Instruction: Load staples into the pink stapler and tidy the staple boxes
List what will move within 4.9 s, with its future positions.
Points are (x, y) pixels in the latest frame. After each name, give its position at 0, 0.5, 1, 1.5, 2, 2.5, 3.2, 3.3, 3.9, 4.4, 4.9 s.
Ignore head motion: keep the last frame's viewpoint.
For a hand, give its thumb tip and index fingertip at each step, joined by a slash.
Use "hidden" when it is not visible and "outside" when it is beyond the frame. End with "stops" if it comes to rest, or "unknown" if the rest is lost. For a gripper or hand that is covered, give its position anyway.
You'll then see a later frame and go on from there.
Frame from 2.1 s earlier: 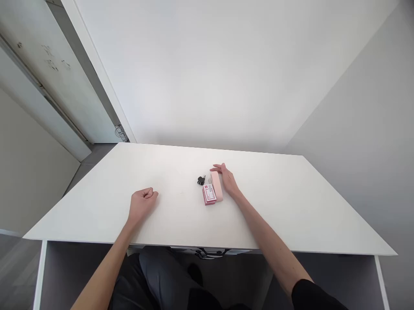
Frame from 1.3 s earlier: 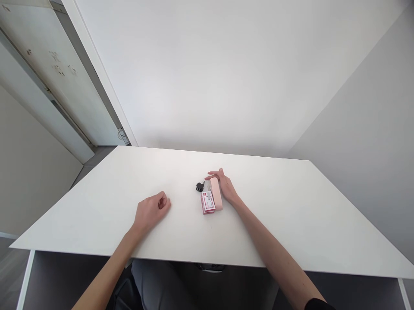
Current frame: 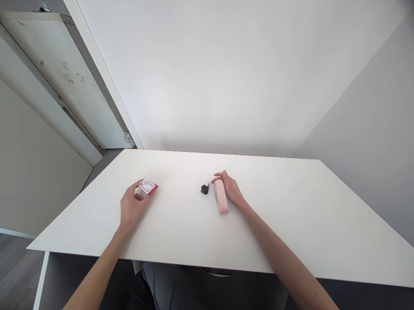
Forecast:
pink stapler: (221, 196) (221, 196) (221, 196) (221, 196) (221, 196) (221, 196) (220, 198) (219, 199) (215, 209) (207, 198) (202, 195)
red and white staple box: (147, 186) (137, 192) (134, 200) (123, 205) (134, 204) stops
red and white staple box: hidden (143, 188) (140, 196) stops
black binder clips: (205, 189) (205, 189) (205, 189) (205, 189) (205, 189) (193, 186) (155, 180) stops
left hand: (155, 190)/(144, 181) (149, 195)/(128, 184) (145, 200)/(124, 189) (137, 200)/(123, 195) (175, 205)/(174, 188) (195, 193)/(197, 179) (176, 189)/(174, 177) (181, 192)/(181, 180) (209, 210)/(211, 202) (200, 197)/(200, 194) (199, 197)/(197, 197)
right hand: (225, 171)/(212, 180) (224, 171)/(212, 182) (224, 172)/(213, 181) (224, 172)/(213, 181) (223, 171)/(212, 181) (225, 170)/(213, 177) (208, 193)/(203, 180) (206, 194)/(201, 180) (203, 208)/(194, 184) (202, 202)/(196, 188) (202, 194)/(197, 188)

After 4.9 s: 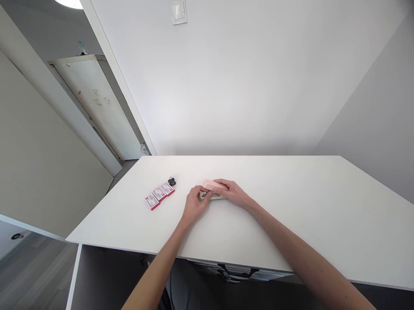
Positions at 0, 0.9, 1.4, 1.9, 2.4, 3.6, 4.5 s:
pink stapler: (214, 189) (214, 193) (214, 193) (212, 194) (213, 193) (210, 189) (182, 175)
left hand: (212, 193)/(209, 193) (216, 199)/(216, 197) (214, 197)/(214, 199) (202, 188)/(202, 190) (199, 197)/(199, 191) (212, 204)/(216, 190) (200, 196)/(192, 178)

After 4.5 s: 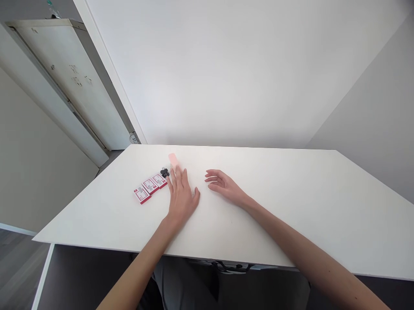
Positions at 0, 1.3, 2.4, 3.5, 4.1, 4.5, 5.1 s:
red and white staple box: (142, 194) (145, 196) (183, 196) (190, 195) (190, 196) (191, 198) (192, 202)
strip of metal staples: hidden (197, 196) (200, 188) (203, 185) (201, 188) (202, 193) (204, 187)
left hand: (194, 188)/(186, 169) (157, 197)/(140, 186) (193, 204)/(182, 185) (191, 199)/(185, 188) (192, 201)/(185, 189) (194, 203)/(188, 191) (183, 195)/(177, 187)
right hand: (209, 185)/(206, 172) (201, 201)/(195, 203) (203, 189)/(199, 184) (206, 186)/(203, 182) (205, 188)/(202, 186) (203, 193)/(200, 191) (206, 187)/(205, 188)

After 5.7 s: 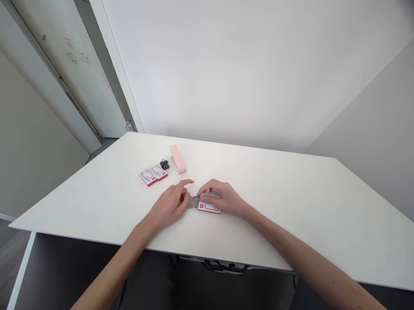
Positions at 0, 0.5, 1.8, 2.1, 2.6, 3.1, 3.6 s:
red and white staple box: (209, 207) (209, 208) (208, 206) (203, 202) (114, 189) (141, 189) (139, 183)
left hand: (189, 194)/(193, 184) (193, 194)/(196, 186) (206, 211)/(203, 195) (202, 209)/(198, 199) (123, 189)/(106, 195) (150, 196)/(141, 186) (163, 197)/(160, 202)
right hand: (202, 198)/(199, 197) (202, 196)/(200, 196) (210, 183)/(204, 185) (212, 182)/(209, 182) stops

